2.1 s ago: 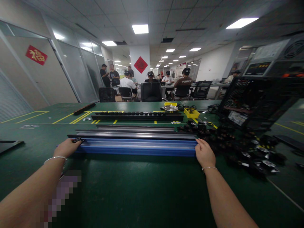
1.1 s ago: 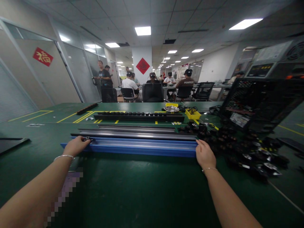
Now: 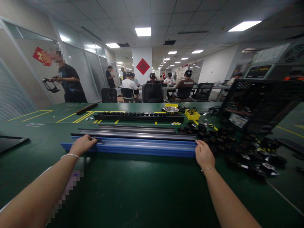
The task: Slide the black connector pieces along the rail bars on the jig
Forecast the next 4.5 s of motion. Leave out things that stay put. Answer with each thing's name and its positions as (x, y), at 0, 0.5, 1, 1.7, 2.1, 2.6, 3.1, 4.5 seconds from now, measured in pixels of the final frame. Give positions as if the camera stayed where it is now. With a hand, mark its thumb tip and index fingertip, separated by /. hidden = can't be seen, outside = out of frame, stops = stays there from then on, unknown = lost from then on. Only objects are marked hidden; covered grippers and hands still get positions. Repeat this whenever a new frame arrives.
black connector piece: (93, 138) (95, 139) (96, 139) (100, 139) (100, 139) (103, 139) (105, 139) (112, 139)
left hand: (97, 139)/(91, 141) (99, 139)/(93, 141) (101, 139)/(95, 141) (104, 140)/(98, 141) (105, 140)/(99, 141) (107, 140)/(101, 141) (109, 140)/(104, 142) (116, 141)/(110, 142)

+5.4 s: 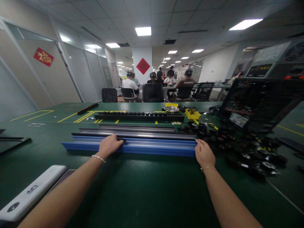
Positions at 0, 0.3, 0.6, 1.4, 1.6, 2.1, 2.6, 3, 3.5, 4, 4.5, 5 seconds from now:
black connector piece: (119, 139) (122, 139) (122, 139) (124, 139) (124, 139) (126, 139) (129, 139) (131, 140) (133, 140) (135, 140) (137, 140) (139, 140)
left hand: (122, 140)/(117, 141) (125, 140)/(119, 141) (125, 140)/(120, 141) (127, 141)/(121, 141) (127, 141)/(122, 142) (129, 141)/(124, 142) (131, 141)/(126, 141) (133, 141)/(128, 142) (136, 141)/(130, 142) (137, 141)/(132, 142) (139, 141)/(134, 142) (141, 142)/(136, 142)

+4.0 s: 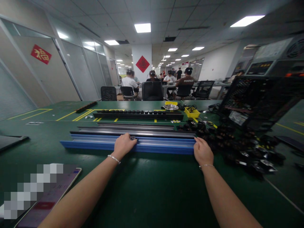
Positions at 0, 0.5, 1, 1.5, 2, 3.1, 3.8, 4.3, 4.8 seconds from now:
black connector piece: (133, 138) (135, 138) (137, 139) (140, 139) (143, 139) (148, 139) (148, 139) (151, 140) (156, 141)
left hand: (135, 139)/(130, 140) (137, 139)/(132, 140) (139, 140)/(134, 140) (143, 140)/(137, 141) (146, 140)/(141, 141) (150, 140)/(145, 141) (151, 140)/(145, 142) (154, 142)/(149, 143) (157, 145)/(153, 143)

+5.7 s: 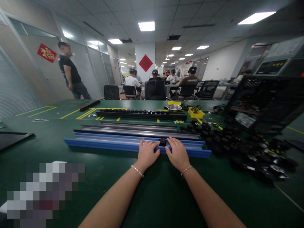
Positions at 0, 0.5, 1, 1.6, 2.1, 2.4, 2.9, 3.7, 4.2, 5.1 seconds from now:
black connector piece: (163, 142) (165, 141) (167, 143) (170, 142) (172, 142) (175, 143) (181, 143) (186, 143) (189, 143) (195, 143)
right hand: (167, 147)/(166, 139) (163, 143)/(165, 139) (165, 143)/(168, 140) (167, 142)/(170, 138) (170, 143)/(172, 139) (173, 143)/(175, 139) (179, 143)/(181, 139) (184, 144)/(186, 140) (187, 144)/(189, 140) (194, 144)/(196, 140)

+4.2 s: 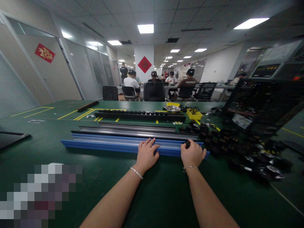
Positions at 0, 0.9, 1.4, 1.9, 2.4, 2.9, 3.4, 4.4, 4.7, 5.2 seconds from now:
black connector piece: (187, 144) (194, 144) (197, 145) (199, 144) (202, 144) (208, 145) (209, 145) hidden hidden hidden
right hand: (186, 145)/(188, 141) (192, 145)/(195, 141) (195, 145)/(197, 140) (197, 145)/(199, 140) (200, 146)/(202, 140) (205, 145)/(208, 141) (207, 146)/(205, 142) unknown

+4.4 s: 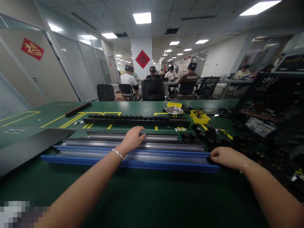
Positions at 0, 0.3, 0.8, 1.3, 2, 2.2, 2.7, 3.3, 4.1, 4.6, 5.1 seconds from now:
black rail filled with connectors: (135, 120) (135, 120) (136, 122) (137, 125) (136, 134) (134, 150) (128, 200) (135, 204) (125, 208) stops
black connector piece: hidden hidden hidden hidden (221, 217) (221, 217) (221, 217) (221, 217) (195, 203) (181, 196) (180, 199)
left hand: (144, 135)/(145, 130) (142, 128)/(142, 122) (145, 130)/(143, 119) (142, 129)/(144, 118) (141, 144)/(148, 129) (141, 164)/(150, 142) (144, 218)/(154, 180) (151, 211)/(156, 178) (161, 209)/(160, 180) (159, 202)/(159, 178) (161, 203)/(162, 181)

